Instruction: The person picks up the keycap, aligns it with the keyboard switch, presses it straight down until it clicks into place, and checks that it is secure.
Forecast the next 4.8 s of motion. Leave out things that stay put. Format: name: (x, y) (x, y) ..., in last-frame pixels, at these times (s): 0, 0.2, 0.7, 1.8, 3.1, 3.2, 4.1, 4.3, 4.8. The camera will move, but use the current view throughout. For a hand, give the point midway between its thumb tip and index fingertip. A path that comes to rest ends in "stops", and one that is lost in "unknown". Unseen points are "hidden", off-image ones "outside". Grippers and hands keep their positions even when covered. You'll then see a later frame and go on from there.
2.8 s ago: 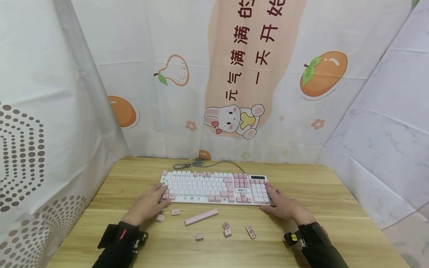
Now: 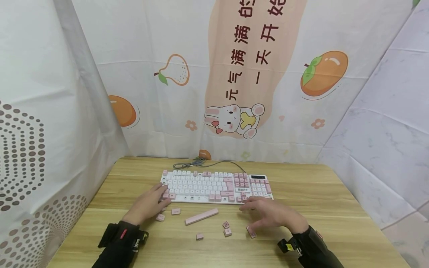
pink double-length keycap: (251, 232) (251, 232) (251, 232) (250, 231) (249, 220) (249, 219) (253, 210) (253, 208) (254, 205)
right hand: (248, 223) (248, 223) (249, 230) (253, 236) (249, 225) (249, 224) (254, 214) (255, 212) (256, 208)

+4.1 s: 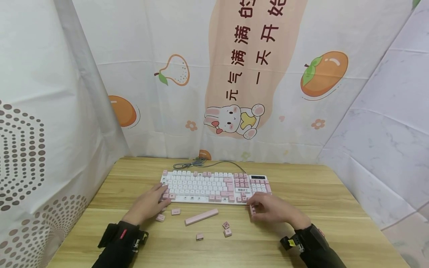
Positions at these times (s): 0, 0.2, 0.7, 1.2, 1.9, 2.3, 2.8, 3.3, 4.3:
pink double-length keycap: (253, 210) (253, 209) (254, 205) (257, 199) (260, 196) stops
right hand: (254, 214) (255, 212) (256, 209) (261, 201) (264, 198) stops

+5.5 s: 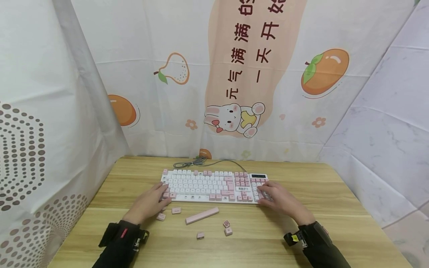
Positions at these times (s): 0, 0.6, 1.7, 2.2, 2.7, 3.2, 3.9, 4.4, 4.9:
pink double-length keycap: (261, 194) (264, 195) (271, 195) stops
right hand: (263, 197) (266, 197) (275, 199) stops

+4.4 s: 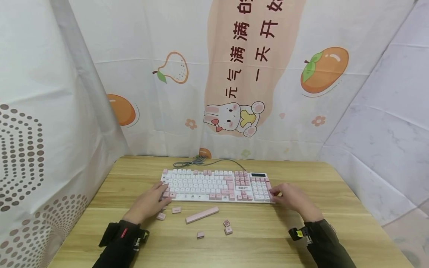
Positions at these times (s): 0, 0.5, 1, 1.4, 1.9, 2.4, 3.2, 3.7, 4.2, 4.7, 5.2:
right hand: (276, 199) (276, 199) (278, 200) (278, 201) (276, 199) (274, 197) (271, 193) (257, 198) (245, 211) (236, 227) (229, 237)

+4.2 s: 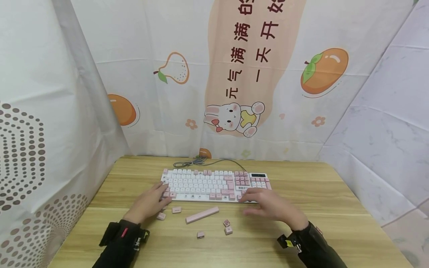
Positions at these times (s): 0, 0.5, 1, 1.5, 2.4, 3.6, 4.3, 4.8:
small light pink keycap: (229, 231) (229, 231) (228, 231) hidden hidden hidden (224, 197) (224, 196)
small pink keycap: (227, 223) (227, 223) hidden hidden hidden (219, 210) stops
right hand: (245, 211) (236, 227) (229, 237) (228, 234) (221, 226) (223, 212) (227, 200) (227, 199)

